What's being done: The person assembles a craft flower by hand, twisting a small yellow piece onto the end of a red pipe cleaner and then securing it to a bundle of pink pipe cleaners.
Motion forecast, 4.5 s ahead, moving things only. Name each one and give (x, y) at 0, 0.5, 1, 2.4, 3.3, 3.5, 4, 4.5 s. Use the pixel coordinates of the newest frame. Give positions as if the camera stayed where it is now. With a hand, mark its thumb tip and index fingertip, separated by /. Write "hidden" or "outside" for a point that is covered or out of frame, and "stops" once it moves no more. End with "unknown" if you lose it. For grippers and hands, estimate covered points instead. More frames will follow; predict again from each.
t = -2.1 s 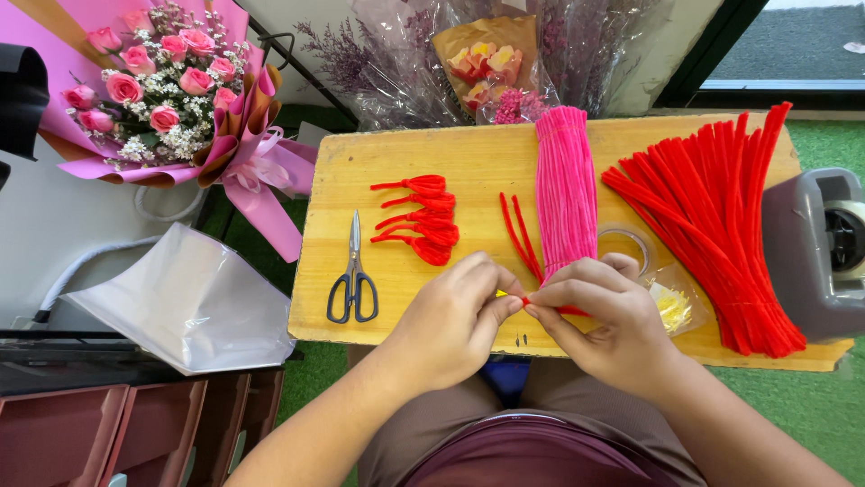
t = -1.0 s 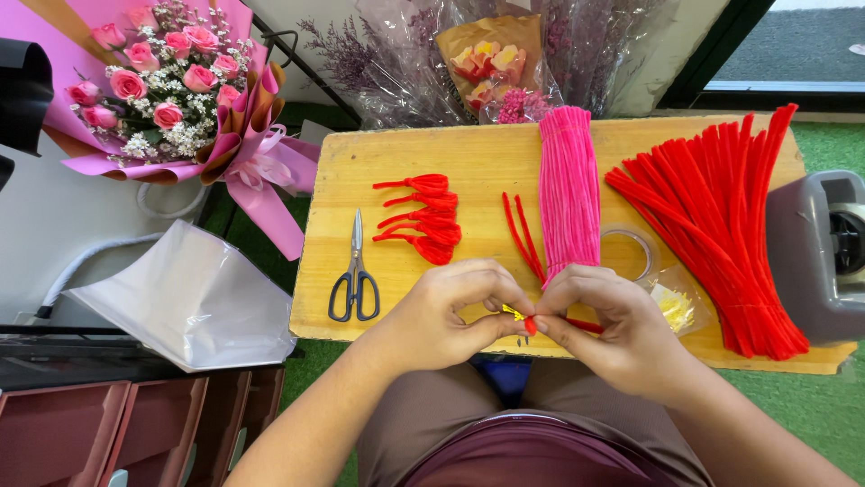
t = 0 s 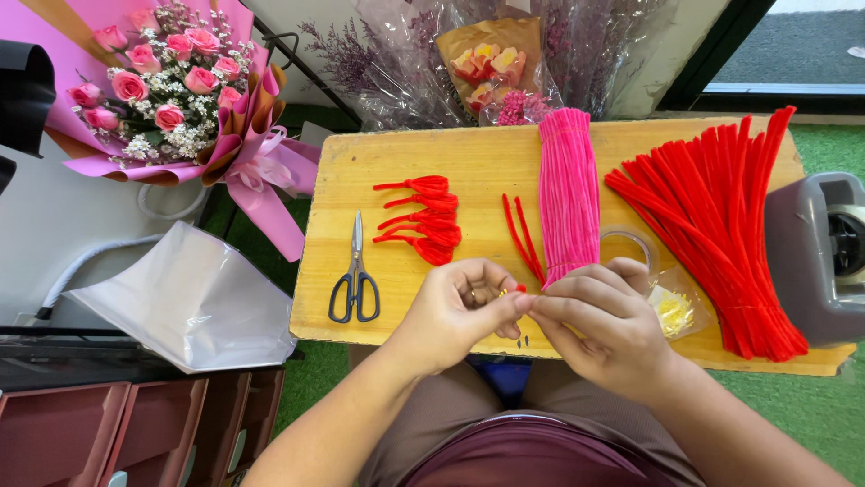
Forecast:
red pipe cleaner with yellow stamen tip: (527, 294) (538, 281) (575, 293) (547, 286) (536, 278) (551, 283) (567, 322) (526, 281)
left hand: (530, 303)/(516, 299) (530, 286)/(533, 264) (527, 283)/(533, 276) (530, 280)/(530, 280) (518, 274)/(513, 270) (528, 273)/(525, 271) (521, 289)/(535, 281) (516, 280)/(516, 275)
right hand: (533, 305)/(533, 311) (540, 287)/(542, 293) (540, 288)/(546, 295) (533, 299)/(536, 285) (534, 281)/(534, 276) (535, 280)/(537, 274) (536, 296)/(526, 301) (542, 276)/(537, 281)

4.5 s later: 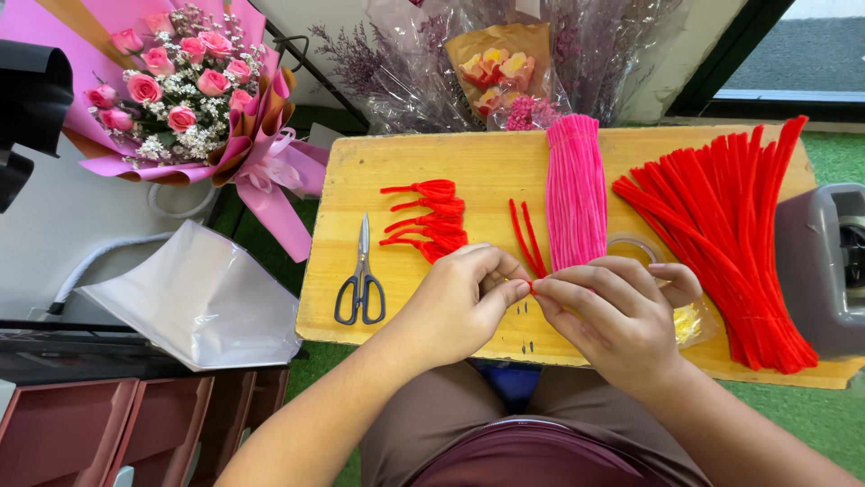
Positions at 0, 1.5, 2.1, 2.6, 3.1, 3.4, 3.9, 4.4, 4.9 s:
red pipe cleaner with yellow stamen tip: (534, 287) (552, 286) (552, 301) (562, 327) (552, 324) (561, 321) (544, 315) (480, 291) (421, 221)
left hand: (523, 286)/(523, 281) (538, 295)/(540, 272) (538, 287)/(536, 280) (540, 301)/(538, 286) (542, 287)/(535, 284) (537, 295)/(543, 279) (537, 288)/(536, 284) (471, 269)/(471, 263) (413, 210)/(426, 190)
right hand: (549, 282)/(544, 288) (544, 300)/(552, 284) (542, 304)/(541, 291) (551, 305)/(548, 293) (550, 299)/(547, 297) (561, 294)/(548, 302) (544, 308)/(543, 298) (512, 356)/(505, 325) (520, 377)/(512, 363)

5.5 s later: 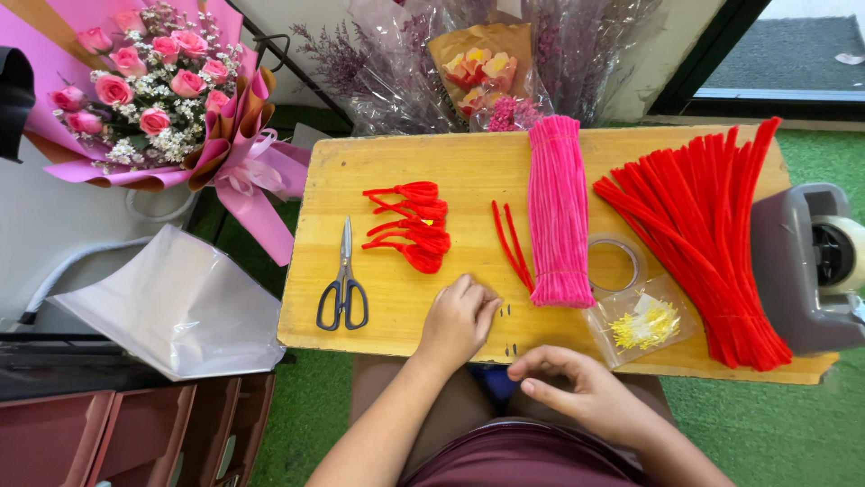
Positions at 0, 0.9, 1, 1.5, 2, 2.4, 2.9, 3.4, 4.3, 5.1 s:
clear plastic bag of yellow stamens: (641, 322) (641, 322) (641, 322) (641, 322) (641, 322) (636, 336) (640, 328) (594, 326) (578, 282) (571, 281)
left hand: (498, 300)/(490, 302) (482, 287)/(485, 273) (482, 288)/(485, 273) (480, 287)/(484, 275) (510, 296)/(477, 309) (497, 287)/(484, 293) (498, 284)/(500, 279) (566, 320)/(544, 334) (546, 301)/(545, 282) (515, 284)/(512, 278)
right hand: (522, 385)/(512, 376) (708, 292)/(720, 267) (713, 292)/(718, 271) (717, 285)/(732, 271) (608, 381)/(597, 294) (605, 383)/(597, 311) (602, 359)/(636, 294) (536, 360)/(550, 279) (565, 291)/(560, 274) (575, 279)/(561, 271)

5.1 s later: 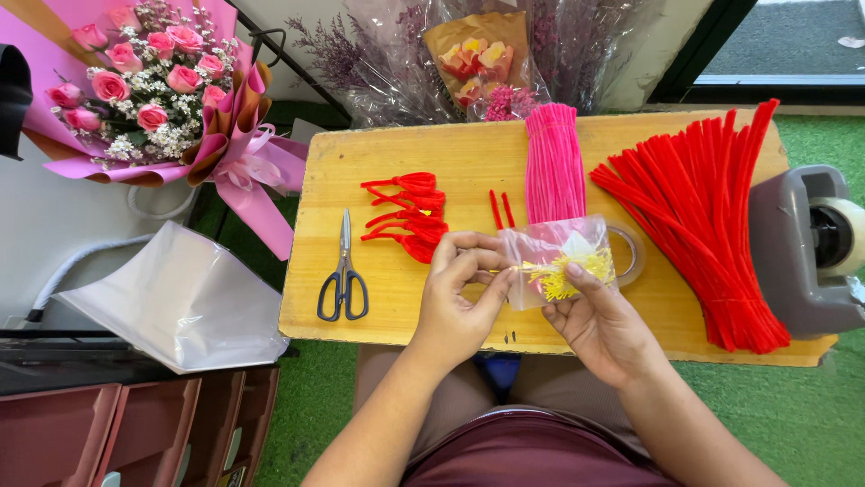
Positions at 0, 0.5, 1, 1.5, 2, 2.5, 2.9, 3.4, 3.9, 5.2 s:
clear plastic bag of yellow stamens: (560, 261) (588, 248) (590, 251) (562, 262) (561, 268) (559, 270) (559, 270) (562, 270) (564, 270) (647, 296)
small bunch of loose yellow stamens: hidden (478, 267) (476, 285) stops
left hand: (511, 272)/(508, 266) (464, 267)/(463, 261) (433, 271)/(443, 258) (506, 268)/(521, 253) (517, 280)/(517, 263) (516, 286)/(506, 277) (513, 281)/(509, 273) (521, 282)/(514, 278) (500, 272)/(498, 269) (461, 285)/(457, 283)
right hand: (572, 267)/(558, 259) (601, 259)/(583, 258) (604, 261)/(585, 257) (574, 274)/(562, 262) (568, 277)/(558, 261) (570, 276)/(560, 259) (571, 277)/(555, 266) (568, 274)/(556, 260) (574, 275)/(561, 262) (653, 320)/(658, 362)

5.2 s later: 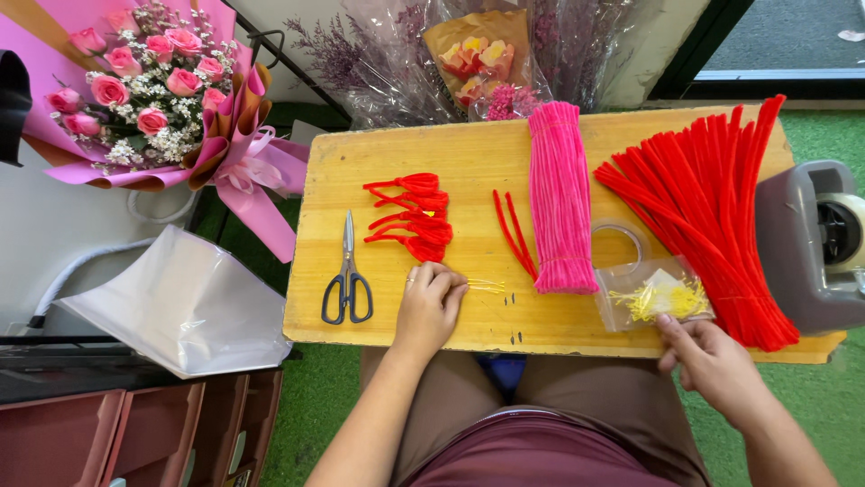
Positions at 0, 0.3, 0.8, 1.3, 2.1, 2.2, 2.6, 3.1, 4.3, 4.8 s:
small bunch of loose yellow stamens: (484, 285) (484, 285) (467, 290) (465, 275) (490, 279) (490, 281) (490, 278) (497, 271) stops
left hand: (465, 285)/(462, 283) (450, 276)/(454, 268) (435, 275)/(444, 267) (434, 274)/(444, 267) (490, 245)/(490, 238) (485, 243)/(485, 235) (465, 233)/(467, 221) (503, 260)/(495, 234) (509, 268)/(502, 253) (506, 268)/(499, 254)
right hand: (660, 318)/(665, 359) (588, 338)/(589, 341) (490, 292)/(490, 288) (487, 281)/(491, 280) (499, 279)/(490, 269) (498, 282)/(491, 271) (503, 277)/(496, 268) (510, 270)/(504, 261) (508, 274)/(508, 263) (507, 278)/(508, 265)

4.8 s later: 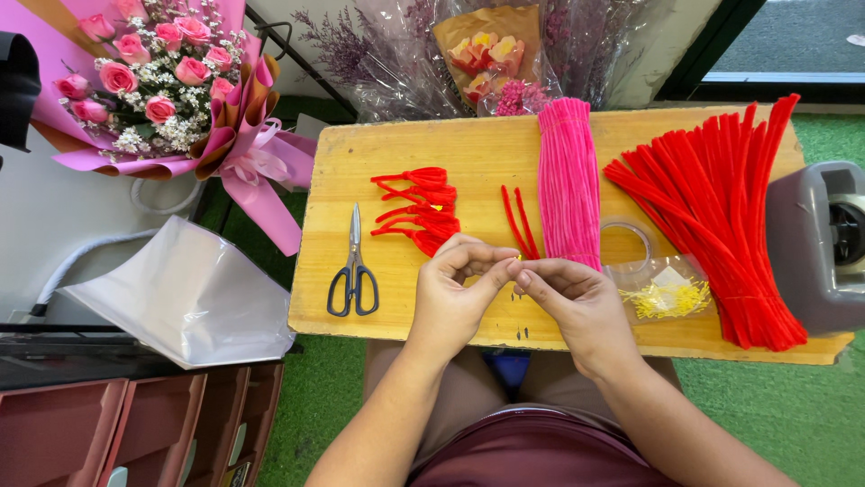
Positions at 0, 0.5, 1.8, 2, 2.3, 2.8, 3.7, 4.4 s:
small bunch of loose yellow stamens: (518, 266) (520, 270) (517, 284) (522, 292) (527, 280) (531, 276) stops
left hand: (518, 264)/(511, 250) (513, 260)/(516, 243) (520, 285)/(531, 276) (522, 288)/(530, 288) (525, 269)/(530, 271) (538, 266)/(536, 265) (530, 263)/(532, 260) (537, 276)/(535, 261)
right hand: (517, 274)/(519, 261) (524, 275)/(520, 270) (521, 296)/(519, 293) (522, 302)/(516, 299) (535, 281)/(524, 275) (532, 289)/(531, 274) (547, 254)/(544, 251) (533, 263)/(534, 258)

